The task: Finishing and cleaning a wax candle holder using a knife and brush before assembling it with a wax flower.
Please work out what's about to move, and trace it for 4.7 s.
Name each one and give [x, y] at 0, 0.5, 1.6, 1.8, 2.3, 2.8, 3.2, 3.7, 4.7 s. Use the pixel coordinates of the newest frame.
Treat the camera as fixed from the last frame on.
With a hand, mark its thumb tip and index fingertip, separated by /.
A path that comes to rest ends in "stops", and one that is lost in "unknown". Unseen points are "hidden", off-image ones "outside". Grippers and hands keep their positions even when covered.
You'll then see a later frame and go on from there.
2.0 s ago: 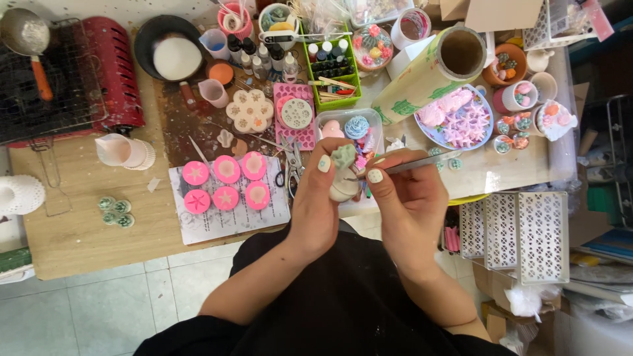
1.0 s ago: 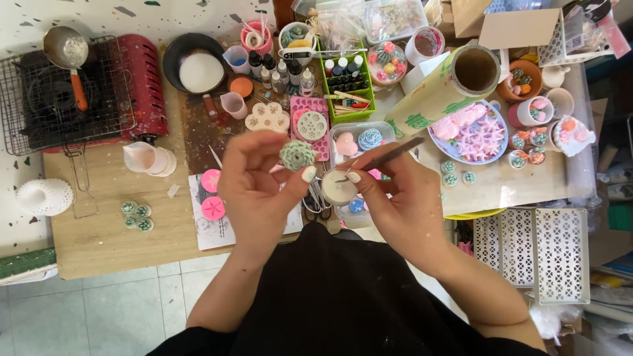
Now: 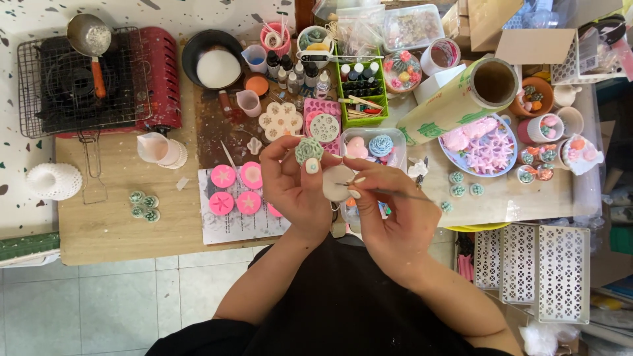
green wax succulent flower: [309, 151] [325, 151] [338, 155] [338, 156] [340, 160] [341, 163] [342, 164] [344, 162] [341, 168]
metal tweezers: [390, 193] [391, 167] [396, 142] [397, 143] [398, 146] [397, 157] [397, 157] [403, 158] [404, 161]
left hand: [312, 160]/[297, 141] [300, 142]/[321, 140] [327, 154]/[337, 148] [330, 155]/[336, 149] [336, 164]/[338, 149] [334, 164]/[338, 150] [333, 164]/[340, 151] [340, 170]/[341, 147] [342, 185]/[340, 153]
right hand: [353, 185]/[357, 178] [361, 176]/[368, 167] [362, 156]/[368, 149] [362, 156]/[368, 149] [362, 159]/[369, 152] [361, 166]/[367, 155] stops

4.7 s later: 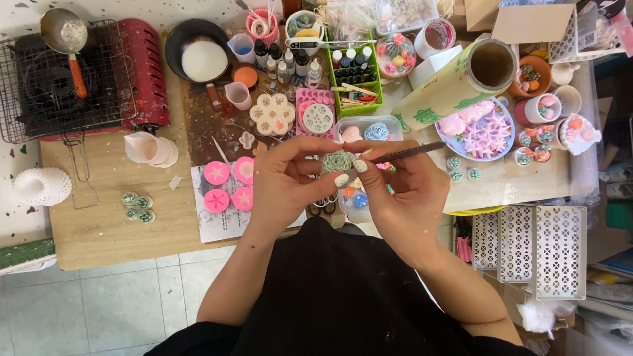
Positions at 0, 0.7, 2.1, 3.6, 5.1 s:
metal tweezers: [402, 153] [393, 153] [390, 158] [399, 167] [403, 152]
left hand: [338, 180]/[334, 146] [337, 167]/[341, 143] [340, 171]/[343, 145] [342, 167]/[347, 142] [338, 161]/[347, 139]

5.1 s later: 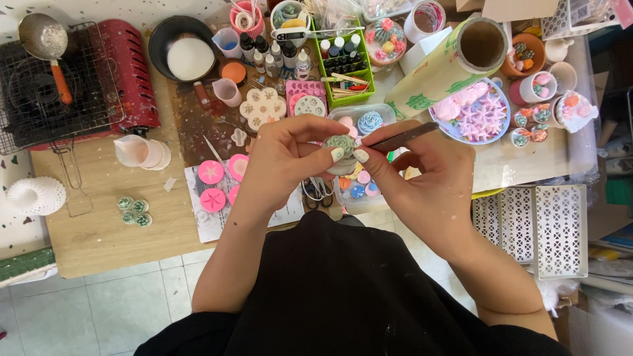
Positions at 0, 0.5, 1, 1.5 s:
green wax succulent flower: [340, 146] [341, 152] [355, 187] [359, 202]
small white wax candle holder: [342, 164] [344, 167] [345, 190] [353, 208]
metal tweezers: [398, 138] [412, 153] [464, 248] [427, 268]
left hand: [331, 152]/[340, 128] [336, 161]/[345, 136] [351, 204]/[361, 167] [360, 220]/[370, 186]
right hand: [363, 151]/[368, 138] [370, 160]/[377, 150] [413, 214]/[432, 209] [391, 234]/[400, 223]

